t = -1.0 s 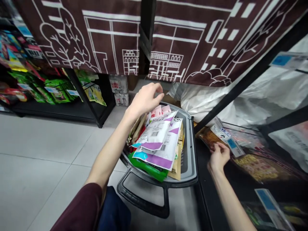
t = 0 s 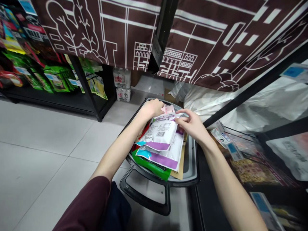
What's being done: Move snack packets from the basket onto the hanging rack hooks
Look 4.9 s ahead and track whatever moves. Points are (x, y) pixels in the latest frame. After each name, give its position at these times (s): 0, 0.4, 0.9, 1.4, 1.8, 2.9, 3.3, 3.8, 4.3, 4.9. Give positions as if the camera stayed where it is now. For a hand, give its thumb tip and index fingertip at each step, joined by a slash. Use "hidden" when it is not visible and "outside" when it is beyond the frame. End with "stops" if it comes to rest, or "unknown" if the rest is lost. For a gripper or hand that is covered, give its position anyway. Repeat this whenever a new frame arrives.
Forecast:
white and purple fish skin snack packet: (161, 132) (215, 102) (238, 51) (244, 54) (245, 51) (251, 47) (250, 41) (240, 41) (240, 42) (245, 43)
left hand: (164, 113)/(162, 110) (200, 119)/(197, 108) (206, 91)/(200, 83) (216, 91)/(205, 80) (215, 90)/(203, 79) (214, 91)/(205, 73) (211, 91)/(202, 73) (206, 87)/(196, 77) (206, 87)/(193, 80) (208, 83)/(194, 79)
right hand: (175, 119)/(176, 115) (215, 99)/(217, 96) (234, 94)/(258, 79) (235, 93)/(220, 99) (233, 94)/(218, 100) (227, 96)/(218, 92) (209, 100)/(216, 88) (208, 98)/(216, 87) (207, 98)/(217, 88) (210, 97)/(221, 87)

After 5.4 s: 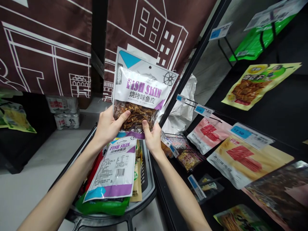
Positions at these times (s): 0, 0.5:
right hand: (144, 121)/(145, 113) (150, 119)/(146, 119)

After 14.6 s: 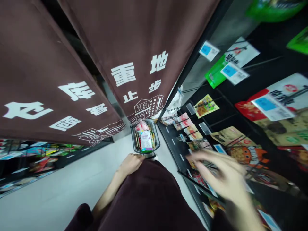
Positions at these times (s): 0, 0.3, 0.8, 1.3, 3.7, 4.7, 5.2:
white and purple fish skin snack packet: (146, 141) (146, 141) (146, 141) (146, 141) (152, 144) hidden hidden
left hand: (143, 160)/(144, 161) (144, 164)/(143, 166) (155, 172)/(156, 171) (144, 170)/(146, 167) (131, 185)/(134, 183) unknown
right hand: (186, 152)/(182, 149) (161, 161)/(158, 157) (169, 155)/(167, 152) (165, 158)/(164, 156) (152, 145)/(156, 145) unknown

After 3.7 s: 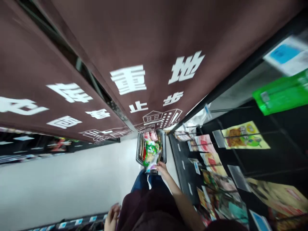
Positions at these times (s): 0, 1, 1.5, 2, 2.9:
white and purple fish skin snack packet: (153, 164) hidden hidden (150, 170) (147, 168)

